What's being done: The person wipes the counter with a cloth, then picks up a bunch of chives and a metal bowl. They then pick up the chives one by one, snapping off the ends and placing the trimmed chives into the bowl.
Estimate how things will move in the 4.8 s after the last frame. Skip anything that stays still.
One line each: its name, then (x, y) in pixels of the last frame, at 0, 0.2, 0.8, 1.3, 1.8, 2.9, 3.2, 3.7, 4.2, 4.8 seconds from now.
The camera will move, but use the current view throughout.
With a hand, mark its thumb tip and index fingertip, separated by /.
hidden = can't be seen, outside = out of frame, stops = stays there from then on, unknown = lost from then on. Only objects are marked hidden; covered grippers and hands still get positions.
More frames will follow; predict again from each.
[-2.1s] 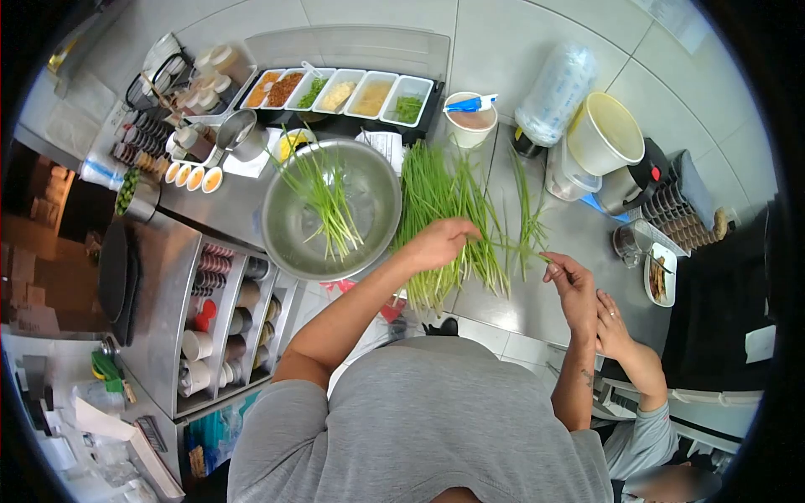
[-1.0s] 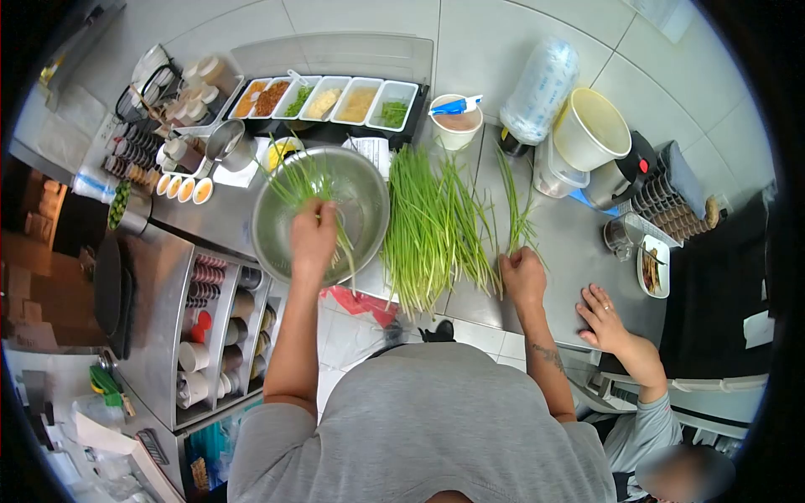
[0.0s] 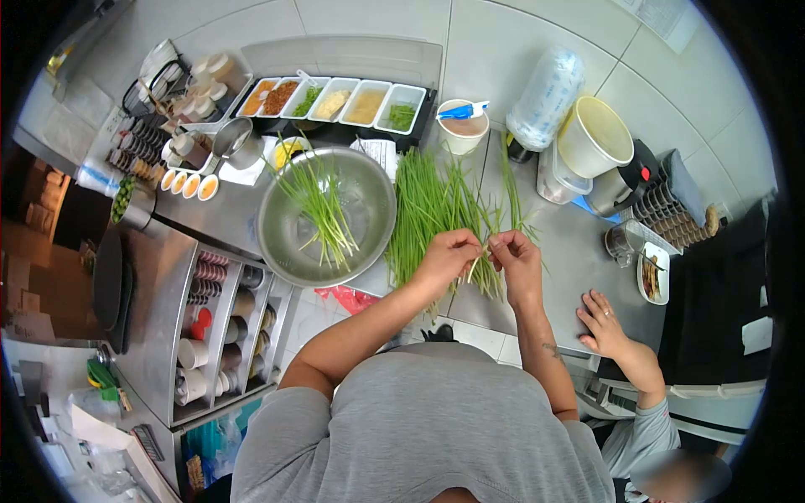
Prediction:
green chive stalk: (484, 239) (480, 235) (558, 188) (493, 213) (495, 239) (384, 226) (333, 208) hidden hidden hidden
green chive stalk: hidden hidden hidden hidden hidden hidden hidden (493, 227) (462, 200) (476, 223)
left hand: (479, 249)/(479, 254) (478, 244)/(478, 249) (473, 259)/(467, 256) (470, 223)/(479, 211) (480, 229)/(488, 222) (388, 202)/(394, 212) (364, 203)/(358, 204) (507, 237)/(501, 247) (481, 223)/(475, 232) (474, 233)/(472, 242)
right hand: (493, 239)/(493, 244) (487, 238)/(488, 242) (538, 212)/(536, 213) (513, 230)/(512, 233) (521, 266)/(522, 269) (511, 252)/(517, 251) (530, 255)/(532, 257) (526, 257)/(525, 260) (553, 252)/(562, 244) (493, 234)/(488, 238)

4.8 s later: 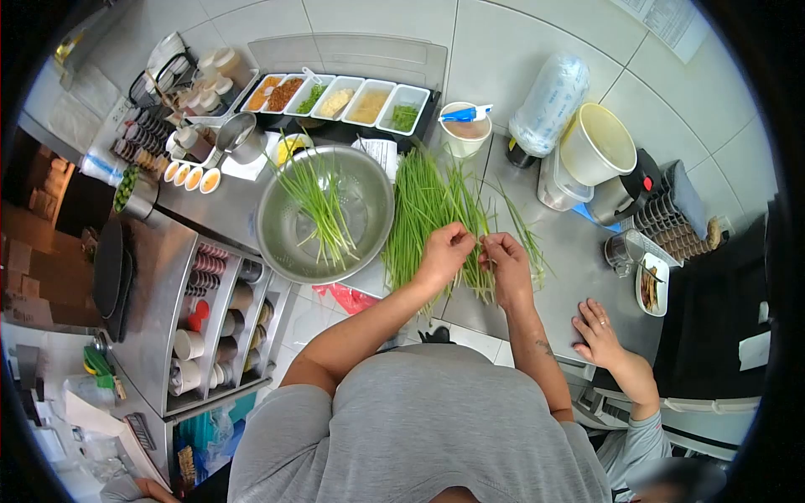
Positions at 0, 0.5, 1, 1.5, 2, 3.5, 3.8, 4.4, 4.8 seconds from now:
green chive stalk: (473, 226) (523, 197) (478, 207) (482, 223) (317, 209) hidden hidden hidden hidden
small bunch of chives: hidden hidden hidden hidden hidden (481, 251) (502, 237) (540, 228) (539, 234)
left hand: (471, 237)/(469, 246) (497, 250)/(496, 251) (472, 207)/(473, 209) (482, 221)/(482, 233) (309, 186)/(298, 179) (471, 296)/(481, 288) (469, 297)/(479, 288) (475, 293)/(481, 286) (470, 251)/(472, 247)
right hand: (489, 238)/(485, 242) (530, 224)/(524, 225) (514, 259)/(510, 261) (519, 264)/(515, 265) (527, 278)/(528, 265) (498, 279)/(499, 272) (526, 255)/(522, 256) (561, 274)/(555, 273) (563, 282)/(556, 277)

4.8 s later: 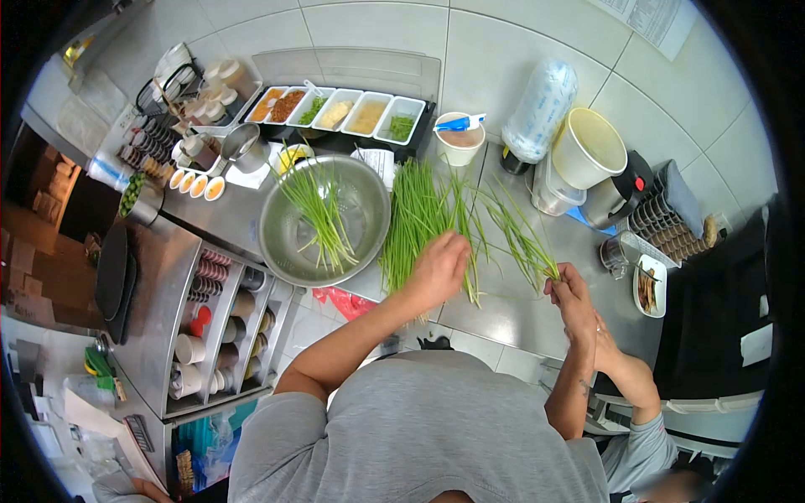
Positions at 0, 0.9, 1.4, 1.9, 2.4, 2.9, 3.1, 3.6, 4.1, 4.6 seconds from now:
small bunch of chives: (531, 236) (507, 264) (524, 255) (546, 242) (552, 239) (551, 249) (546, 254) (577, 255) (372, 200) (318, 213)
left hand: (463, 253)/(465, 250) (499, 202)/(503, 199) (464, 206)/(466, 207) (441, 204)/(451, 197) (499, 254)/(500, 252) (477, 219)/(486, 206) (480, 216)/(497, 201) (466, 219)/(478, 203) (383, 196)/(391, 209) (387, 226)/(385, 219)
right hand: (556, 282)/(549, 277) (544, 284)/(538, 279) (552, 288)/(544, 287) (565, 287)/(557, 281) (569, 283)/(562, 282) (569, 283)/(564, 287) (564, 284)/(559, 289) (576, 273)/(568, 272) (460, 256)/(463, 239) (523, 253)/(522, 253)

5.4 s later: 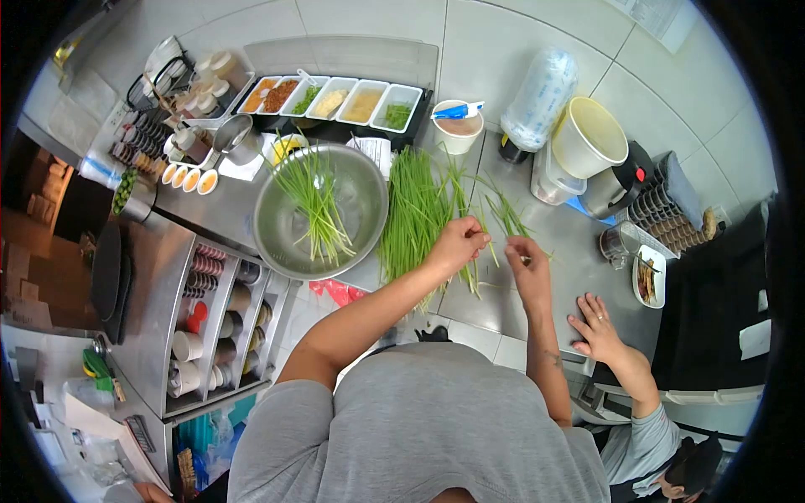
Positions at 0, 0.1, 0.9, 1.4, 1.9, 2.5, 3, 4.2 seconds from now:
green chive stalk: (478, 220) (478, 220) (457, 222) (471, 222) (475, 220) (474, 248) (373, 198) hidden
left hand: (488, 237)/(482, 243) (488, 237)/(482, 241) (469, 235)/(464, 241) (471, 215)/(471, 217) (470, 210)/(466, 209) (479, 259)/(480, 254) (418, 193)/(409, 192) (504, 247)/(502, 250)
right hand: (514, 248)/(515, 244) (493, 246)/(492, 247) (523, 258)/(527, 250) (498, 263)/(488, 261) (520, 270)/(514, 273) (520, 281)/(514, 286) (499, 263)/(492, 270) (510, 260)/(507, 263)

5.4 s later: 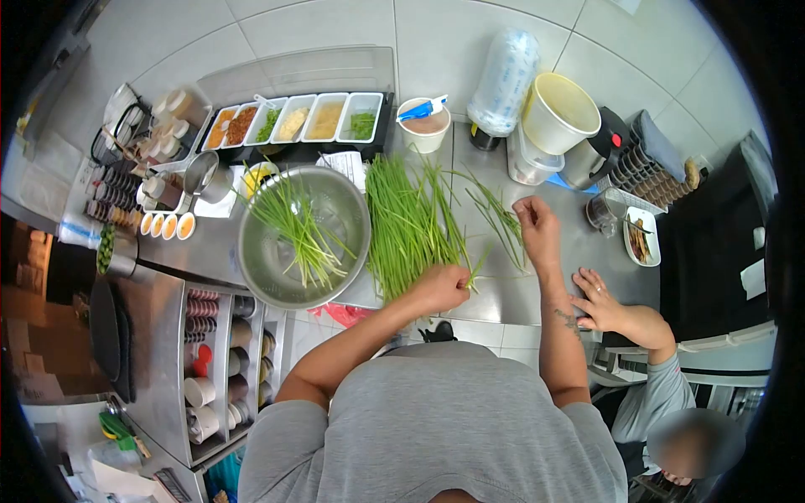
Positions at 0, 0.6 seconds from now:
green chive stalk: (496, 241) (477, 262)
left hand: (462, 292)/(457, 289) (450, 304)/(442, 300)
right hand: (518, 207)/(520, 207) (489, 235)/(495, 238)

